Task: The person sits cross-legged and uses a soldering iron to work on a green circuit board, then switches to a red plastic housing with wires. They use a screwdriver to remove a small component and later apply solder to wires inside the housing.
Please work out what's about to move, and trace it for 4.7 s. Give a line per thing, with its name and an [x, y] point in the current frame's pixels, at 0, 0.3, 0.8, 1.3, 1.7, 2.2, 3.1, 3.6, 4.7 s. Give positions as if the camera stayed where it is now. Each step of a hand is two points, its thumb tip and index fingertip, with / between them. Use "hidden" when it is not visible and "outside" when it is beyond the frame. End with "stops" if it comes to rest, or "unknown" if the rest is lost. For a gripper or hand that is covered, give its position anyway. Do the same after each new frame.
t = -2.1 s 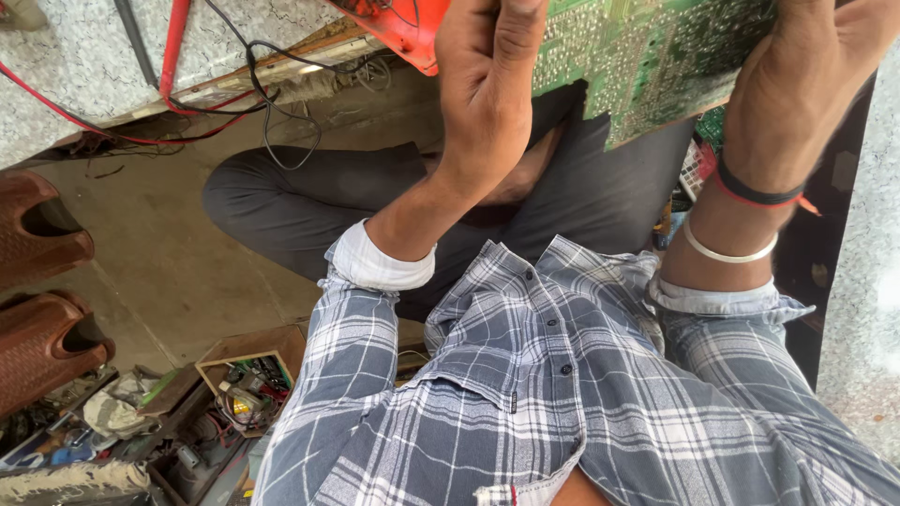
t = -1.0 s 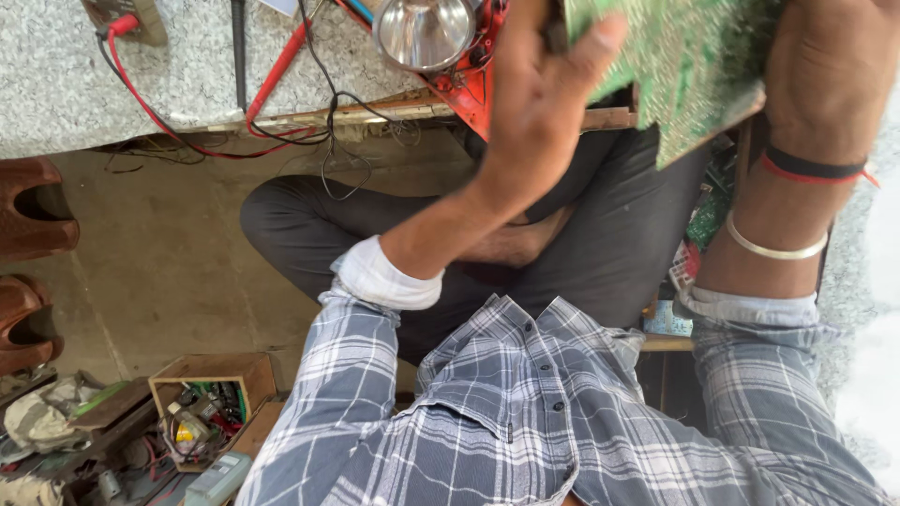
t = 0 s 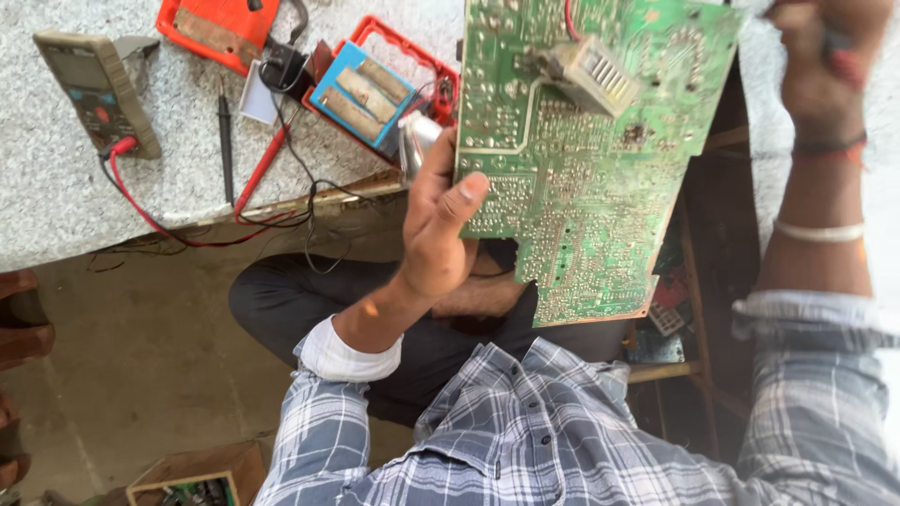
green circuit board: [591, 141] [561, 91] [588, 125] [598, 135] [611, 151] [599, 139] [600, 145] stops
red-handled soldering iron: hidden hidden [740, 108] [723, 114] [744, 100] [753, 144] [740, 174] [746, 176] [683, 215]
left hand: [469, 180]/[485, 137] [486, 153]/[487, 104] [509, 133]/[524, 114] [521, 154]/[531, 125] [544, 167]/[549, 128] [535, 155]/[541, 128] [536, 160]/[540, 129] [536, 163]/[538, 139] [536, 156]/[536, 128]

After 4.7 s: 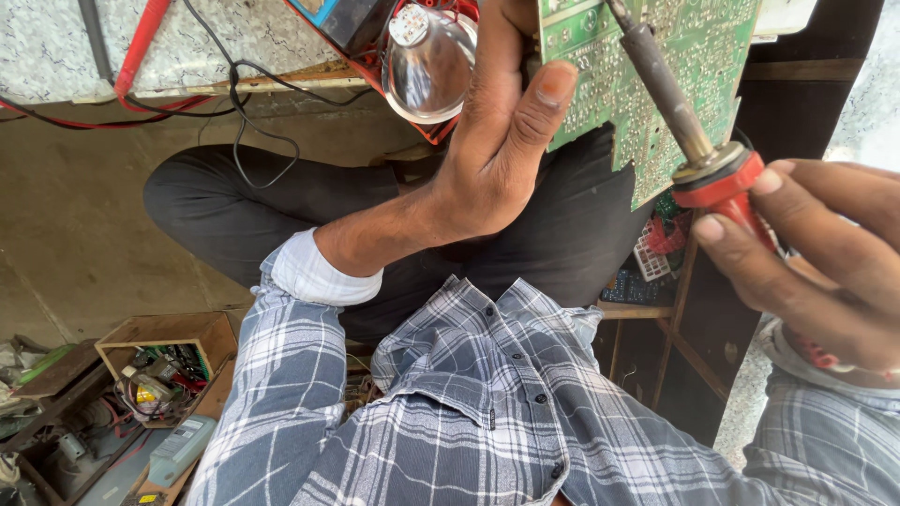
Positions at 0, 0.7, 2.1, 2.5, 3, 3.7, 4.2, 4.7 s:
red-handled soldering iron: [717, 176] [732, 174] [803, 158] [787, 156] [788, 146] [775, 135] [780, 134] [773, 146]
left hand: [558, 78]/[566, 31] [555, 85]/[559, 33] [568, 106]/[556, 69] [571, 106]/[564, 45] [569, 99]/[562, 45] [561, 91]/[558, 48] stops
right hand: [750, 239]/[727, 231] [741, 251]/[737, 226] [790, 233]/[804, 194] [802, 236]/[838, 184] [806, 219]/[843, 165] [783, 219]/[805, 166] [799, 220]/[833, 172] [773, 218]/[791, 163]

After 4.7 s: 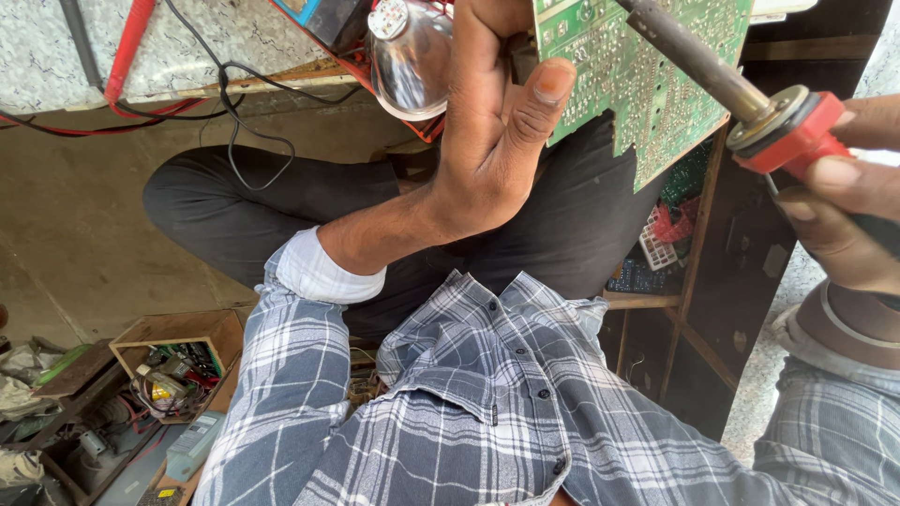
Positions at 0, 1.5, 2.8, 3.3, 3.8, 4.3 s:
red-handled soldering iron: [782, 129] [781, 114] [759, 139] [790, 87] [745, 148] [730, 131]
left hand: [554, 81]/[553, 31] [550, 85]/[545, 45] [565, 82]/[539, 6] [554, 74]/[534, 9] [545, 68]/[542, 40] [552, 67]/[543, 48]
right hand: [782, 204]/[801, 147] [812, 194]/[853, 139] [762, 213]/[792, 174] [826, 157]/[839, 96] [760, 196]/[779, 165] [732, 177]/[755, 169]

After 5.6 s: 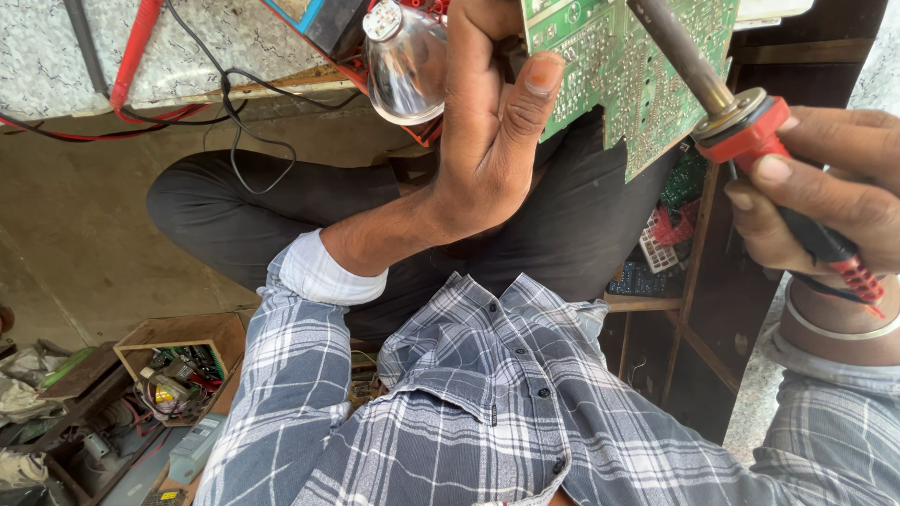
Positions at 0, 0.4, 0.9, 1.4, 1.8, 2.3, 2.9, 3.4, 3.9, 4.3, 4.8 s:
green circuit board: [630, 67] [630, 66] [635, 71] [638, 69] [634, 72] [634, 70] [645, 90] [643, 66] stops
red-handled soldering iron: [740, 126] [731, 131] [758, 120] [779, 66] [758, 57] [755, 57] [767, 74] [778, 90] [767, 89] [771, 87] [752, 108]
left hand: [545, 74]/[538, 54] [545, 70]/[535, 53] [552, 72]/[543, 32] [539, 73]/[547, 35] [531, 70]/[551, 47] [537, 69]/[550, 51] [532, 82]/[544, 42] [547, 100]/[534, 2] [538, 97]/outside [539, 96]/outside [539, 99]/outside
right hand: [736, 178]/[766, 163] [730, 183]/[756, 167] [782, 189]/[820, 146] [859, 101]/[832, 66] [841, 68]/[789, 77] [831, 67]/[778, 83] [869, 79]/[821, 70] [804, 161]/[850, 95] [777, 149]/[814, 93] [781, 153]/[834, 99] [754, 153]/[775, 107]

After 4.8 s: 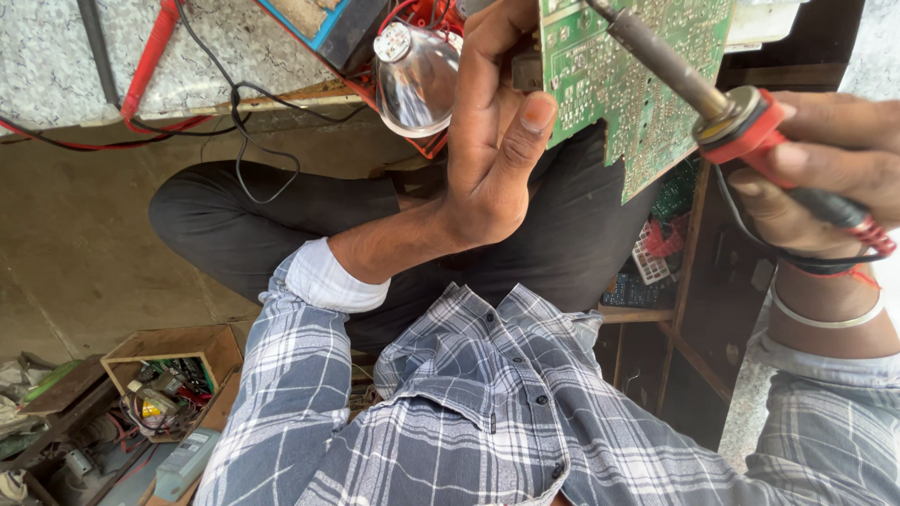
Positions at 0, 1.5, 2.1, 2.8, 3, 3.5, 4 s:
red-handled soldering iron: [737, 125] [759, 123] [768, 109] [760, 95] [761, 102] [754, 97] [746, 88]
right hand: [740, 168]/[758, 124] [762, 178]/[799, 152] [791, 176]/[828, 129] [786, 163]/[817, 105] [764, 151]/[794, 95] [760, 163]/[751, 106] [765, 152]/[789, 102]

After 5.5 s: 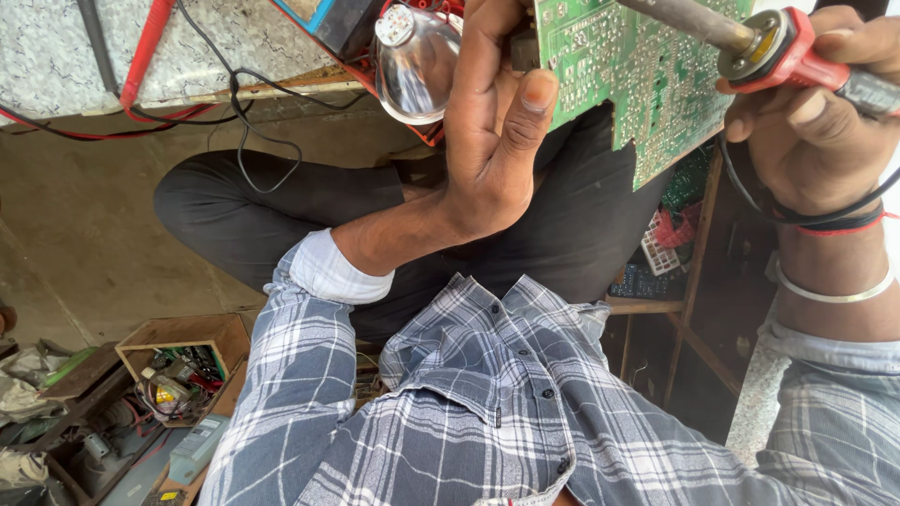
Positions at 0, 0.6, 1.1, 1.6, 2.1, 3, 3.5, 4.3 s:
red-handled soldering iron: [766, 51] [769, 87] [779, 73] [776, 74] [761, 95] [751, 108] [785, 81] [776, 69]
left hand: [574, 104]/[598, 12] [565, 95]/[579, 10] [555, 100]/[582, 7] [563, 95]/[592, 8] [554, 97]/[571, 12] [535, 86]/outside [532, 93]/[540, 2] [544, 92]/outside
right hand: [808, 107]/[826, 52] [789, 160]/[821, 104] [828, 148]/[844, 93] [801, 147]/[819, 96] [772, 158]/[807, 106] [741, 183]/[779, 151] [809, 162]/[840, 104] [817, 150]/[837, 81]

